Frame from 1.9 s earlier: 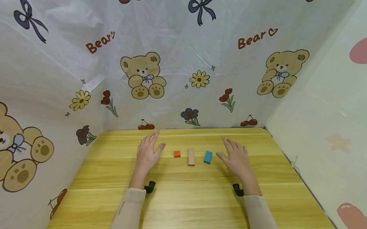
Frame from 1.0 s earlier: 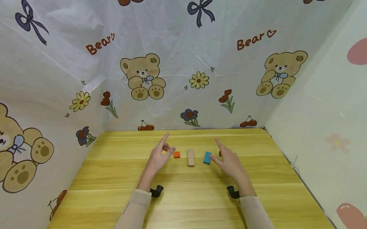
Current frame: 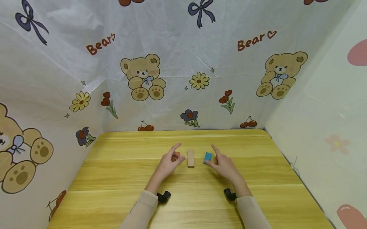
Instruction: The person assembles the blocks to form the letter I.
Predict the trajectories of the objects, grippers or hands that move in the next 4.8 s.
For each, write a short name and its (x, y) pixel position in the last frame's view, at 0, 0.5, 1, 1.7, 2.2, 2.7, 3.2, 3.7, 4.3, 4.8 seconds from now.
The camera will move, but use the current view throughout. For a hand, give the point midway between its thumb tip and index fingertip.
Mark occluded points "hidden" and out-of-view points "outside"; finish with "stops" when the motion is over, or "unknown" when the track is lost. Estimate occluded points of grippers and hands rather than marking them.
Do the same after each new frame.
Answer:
left hand: (186, 150) (188, 154) (190, 157) (192, 157) (193, 158) stops

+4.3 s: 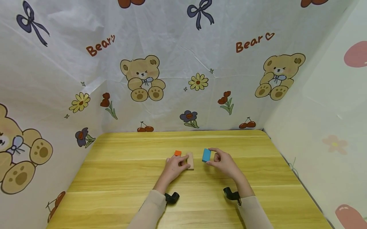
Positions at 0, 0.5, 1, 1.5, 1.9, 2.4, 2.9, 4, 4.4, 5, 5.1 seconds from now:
blue rectangular block: (206, 155) (203, 159) (200, 162) (197, 165) (195, 167) (194, 170) (193, 173) stops
right hand: (210, 156) (206, 160) (203, 163) (200, 166) (197, 169) (195, 172) (195, 175) stops

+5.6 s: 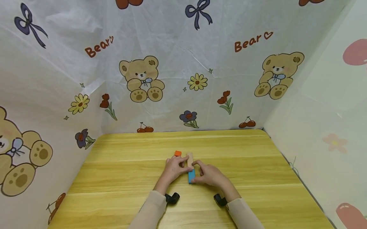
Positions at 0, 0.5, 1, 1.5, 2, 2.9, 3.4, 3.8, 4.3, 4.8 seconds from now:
left hand: (193, 163) (193, 165) (193, 167) (190, 160) (183, 155) (179, 153) stops

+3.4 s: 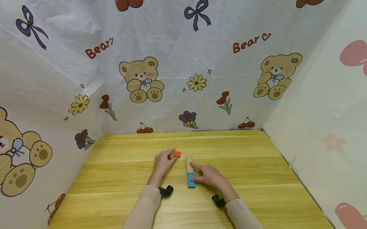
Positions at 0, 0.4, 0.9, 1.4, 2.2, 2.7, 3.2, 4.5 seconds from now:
small orange block: (177, 155) (178, 155) (177, 154) (177, 151) (180, 153) (181, 155) (182, 155) (185, 153)
left hand: (179, 154) (179, 155) (179, 154) (179, 153) (182, 154) (183, 157) (183, 157) (186, 153)

